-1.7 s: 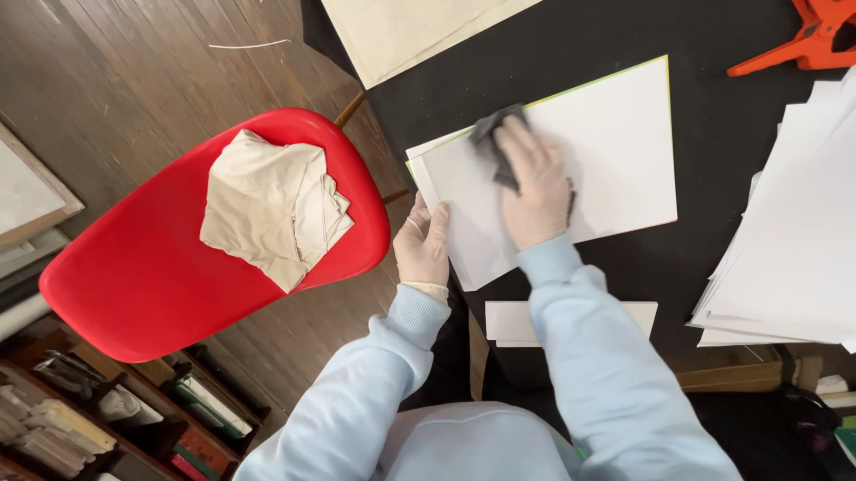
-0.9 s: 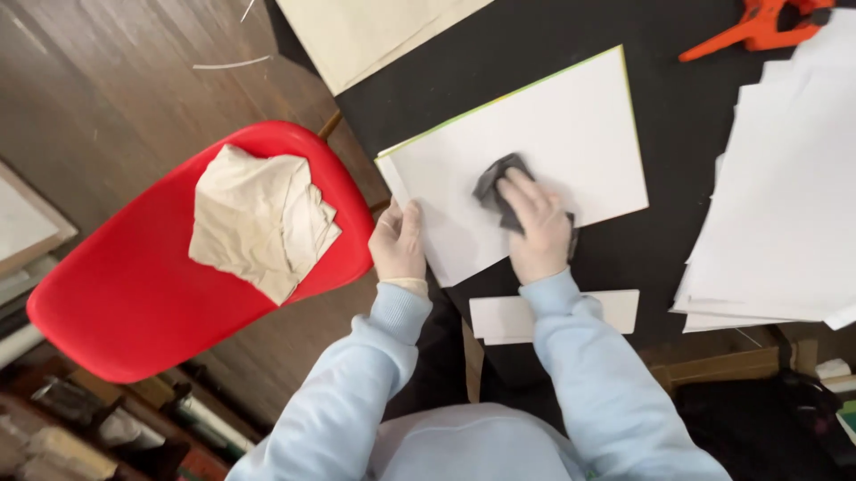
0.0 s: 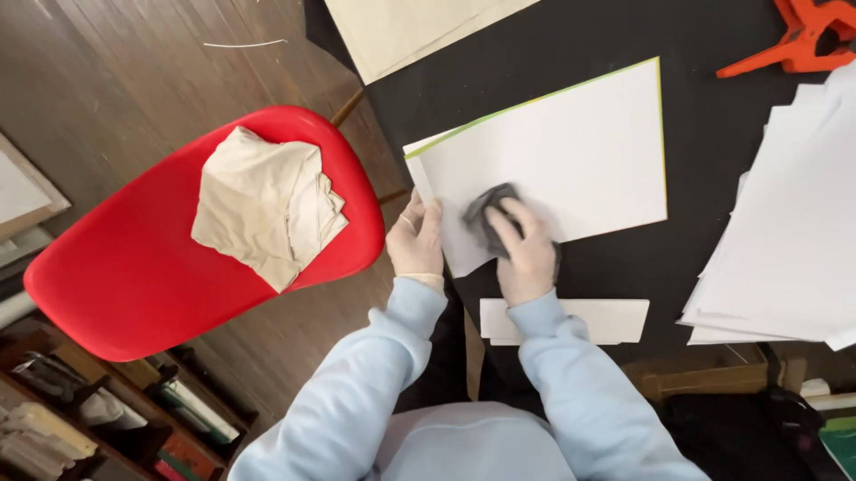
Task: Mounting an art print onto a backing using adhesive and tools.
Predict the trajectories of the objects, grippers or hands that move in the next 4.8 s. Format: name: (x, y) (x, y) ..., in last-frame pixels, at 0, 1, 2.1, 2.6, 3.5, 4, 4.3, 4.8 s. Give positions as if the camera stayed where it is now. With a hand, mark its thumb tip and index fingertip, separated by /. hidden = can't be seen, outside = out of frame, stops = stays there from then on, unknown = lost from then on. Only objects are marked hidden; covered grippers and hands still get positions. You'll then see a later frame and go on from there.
dark gray cloth: (492, 218) (515, 144) (419, 195) (488, 254) (609, 297) (773, 267) (770, 247) (627, 325)
white glossy release sheet: (542, 163) (524, 186) (523, 169) (523, 169) (524, 124) (749, 164) (728, 169) (728, 169)
green art print of a hand on backing board: (542, 160) (535, 182) (539, 140) stops
orange spring clamp: (802, 43) (802, 43) (802, 43) (802, 43) (802, 43) (802, 43) (802, 43) outside
left hand: (432, 200)/(438, 198) (439, 210)/(441, 219) (384, 205)/(375, 185) (462, 177)/(477, 156) (510, 204)/(524, 187) (715, 296)/(730, 261) (610, 193)/(615, 141) outside
right hand: (511, 241)/(490, 211) (518, 161)/(518, 133) (441, 207)/(414, 191) (437, 275)/(422, 276) (627, 268)/(603, 259) (811, 231)/(806, 229) (809, 220)/(815, 222) (668, 310)/(658, 307)

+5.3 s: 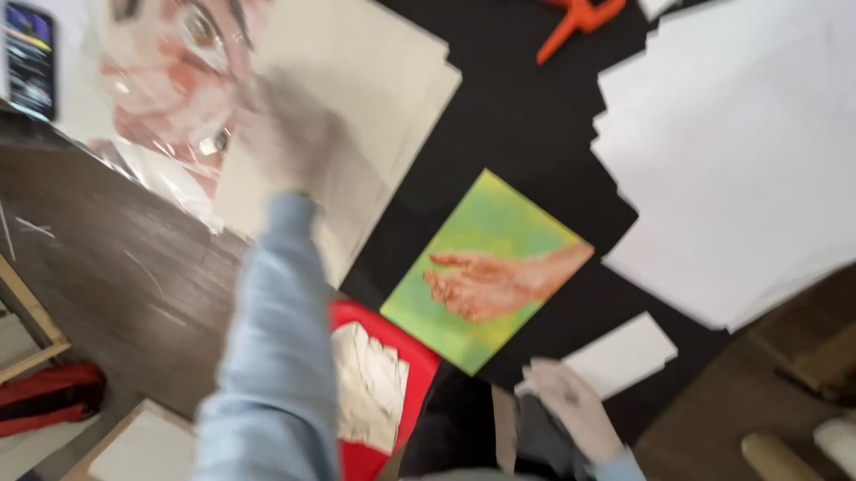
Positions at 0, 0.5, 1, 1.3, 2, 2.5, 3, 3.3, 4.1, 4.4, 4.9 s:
dark gray cloth: (539, 430) (527, 400) (563, 397) (622, 416) (577, 379) (596, 380) (587, 387) (522, 368) (521, 247) (556, 195) (496, 165)
beige paper sheets: (350, 120) (340, 164) (396, 269) (500, 307) (497, 248) (481, 260) (487, 263) (491, 264) (464, 261) stops
left hand: (329, 115)/(251, 74) (273, 132)/(246, 94) (306, 349)/(320, 277) (384, 322)/(399, 282) (493, 345)/(490, 289) (448, 305)/(413, 270) (374, 302)/(364, 298) (390, 308)/(380, 297) (477, 339)/(445, 294) (476, 341)/(445, 297) (479, 336)/(450, 290)
right hand: (543, 389)/(535, 364) (545, 361)/(533, 342) (595, 358)/(559, 349) (663, 403)/(629, 370) (572, 398)/(587, 350) (586, 397)/(606, 353) (580, 405)/(600, 360) (529, 386)/(519, 357) (536, 272)/(518, 252) (560, 226)/(552, 206) (514, 192)/(490, 168)

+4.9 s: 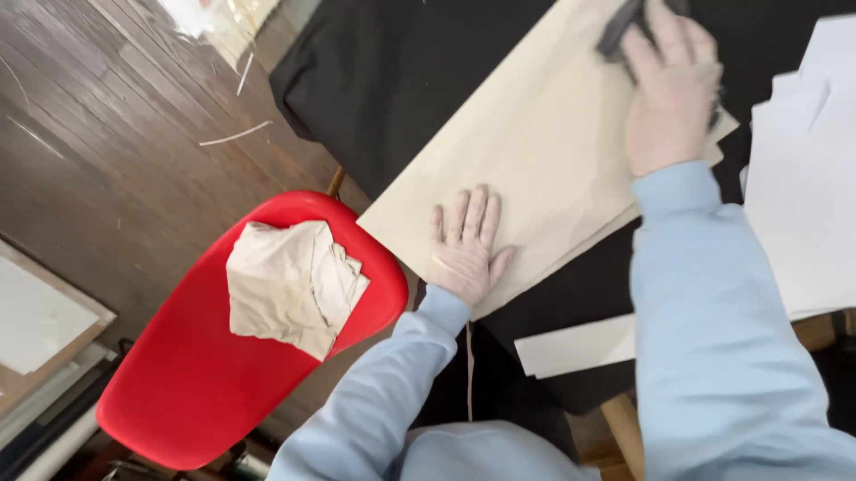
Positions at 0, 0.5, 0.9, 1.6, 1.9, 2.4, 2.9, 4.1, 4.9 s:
dark gray cloth: (629, 27) (563, 9) (521, 85) (544, 78) (454, 176) (490, 181) (551, 267) (641, 142) (571, 165)
left hand: (513, 247)/(493, 189) (513, 243)/(494, 186) (516, 241)/(497, 185) (669, 163)/(639, 74) (669, 166)/(665, 75) (609, 141)/(631, 78) (616, 140)/(645, 69) (519, 250)/(493, 196) (525, 253)/(493, 188)
right hand: (636, 73)/(618, 30) (587, 53)/(557, 15) (525, 120)/(511, 86) (534, 128)/(544, 69) (440, 244)/(431, 189) (487, 243)/(468, 208) (511, 319)/(484, 317) (641, 173)/(626, 154) (589, 200)/(564, 176)

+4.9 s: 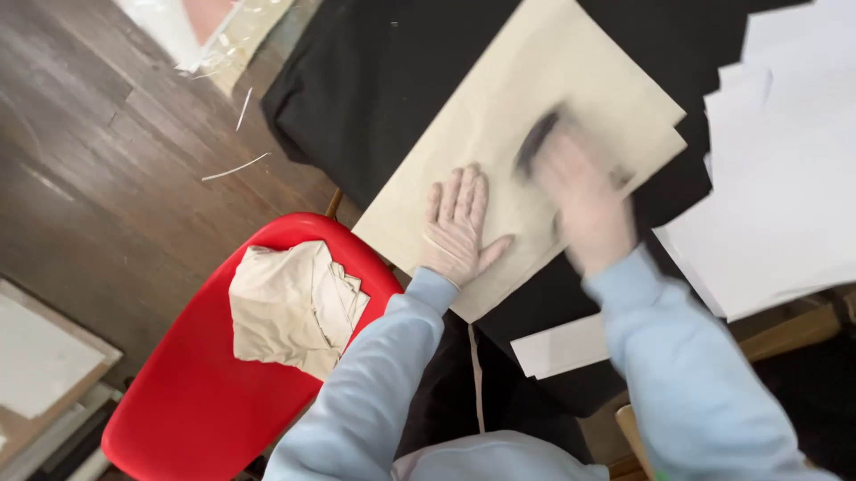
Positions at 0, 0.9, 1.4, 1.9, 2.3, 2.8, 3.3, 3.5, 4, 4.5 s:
dark gray cloth: (546, 140) outside (564, 59) (472, 135) (503, 280) (527, 315) (556, 222) (630, 127) (566, 30) (704, 126)
left hand: (509, 239)/(474, 174) (511, 242)/(474, 177) (670, 154)/(635, 77) (642, 149)/(648, 68) (623, 158)/(649, 79) (609, 169)/(638, 93) (506, 225)/(485, 173) (508, 231)/(485, 174) (501, 224)/(478, 168) (464, 218)/(431, 169)
right hand: (565, 175)/(540, 152) (551, 31)/outside (499, 152)/(491, 124) (463, 254)/(450, 237) (445, 309)/(428, 290) (500, 355)/(477, 357) (545, 250)/(532, 233) (629, 156)/(613, 135) (566, 82)/(548, 62) (703, 153)/(713, 111)

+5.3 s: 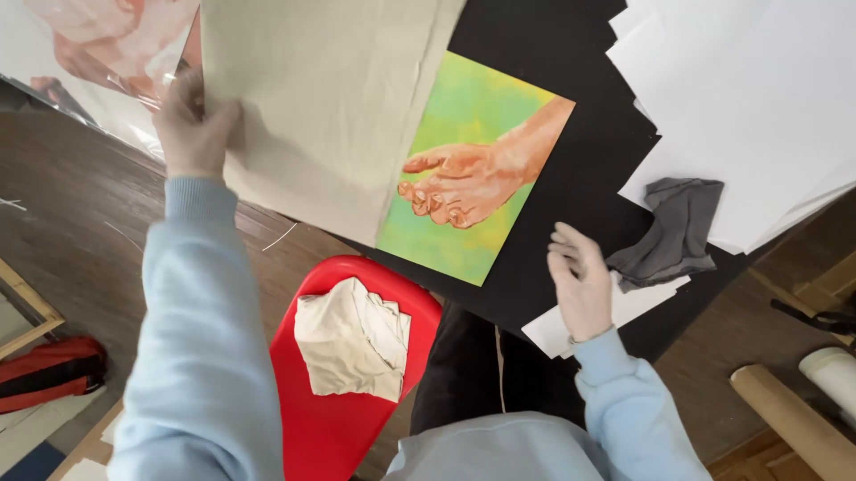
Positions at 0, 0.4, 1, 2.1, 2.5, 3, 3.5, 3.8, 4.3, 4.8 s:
green art print of a hand on backing board: (475, 167) (475, 167) (489, 167) (465, 184) (462, 187) (485, 154) (498, 155) (494, 165) (476, 221) (412, 360)
beige paper sheets: (321, 100) (202, 125) stops
left hand: (235, 103)/(214, 70) (277, 83)/(246, 47) (390, 191)/(383, 161) (341, 227)/(339, 181) (342, 226)/(337, 181) (366, 240)/(359, 202) (386, 255)/(379, 222) (387, 258)/(377, 224) (375, 273)/(370, 235) (434, 289)/(501, 258)
right hand: (555, 254)/(560, 227) (539, 268)/(544, 238) (529, 252)/(535, 219) (545, 257)/(558, 195) (538, 275)/(554, 211) (553, 252)/(561, 204) (566, 242)/(577, 198) (567, 254)/(576, 208) (574, 333)/(583, 281) outside

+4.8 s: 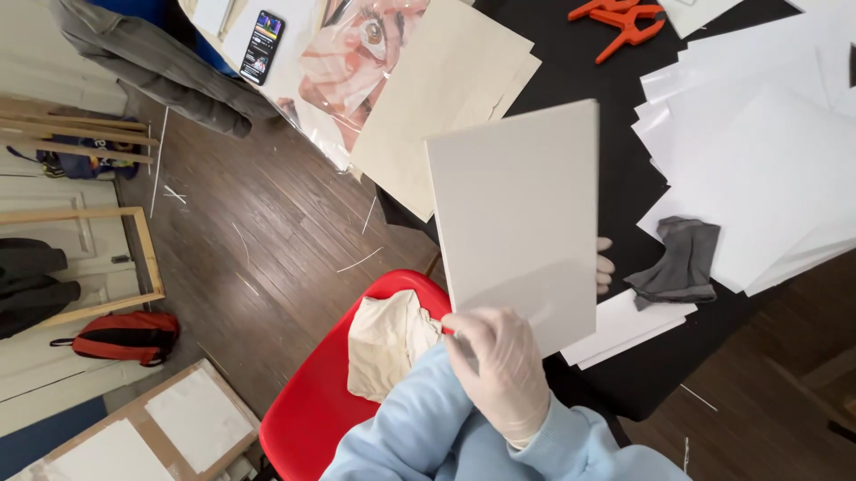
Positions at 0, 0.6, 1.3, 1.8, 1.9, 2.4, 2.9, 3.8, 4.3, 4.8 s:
green art print of a hand on backing board: (518, 230) (474, 283) (490, 275) (541, 283) (546, 262) (550, 182) (467, 265) (547, 138) outside outside
left hand: (520, 234)/(564, 237) (487, 292)/(614, 328) (488, 279)/(607, 306) (433, 266)/(532, 265) (417, 263)/(484, 260) (419, 260)/(480, 255) (534, 272)/(646, 282) (489, 153)/(498, 142) outside outside
right hand: (449, 338)/(452, 315) (424, 445)/(453, 456) (421, 452)/(430, 443) outside/(454, 461) outside outside outside (572, 247)/(589, 190) outside outside

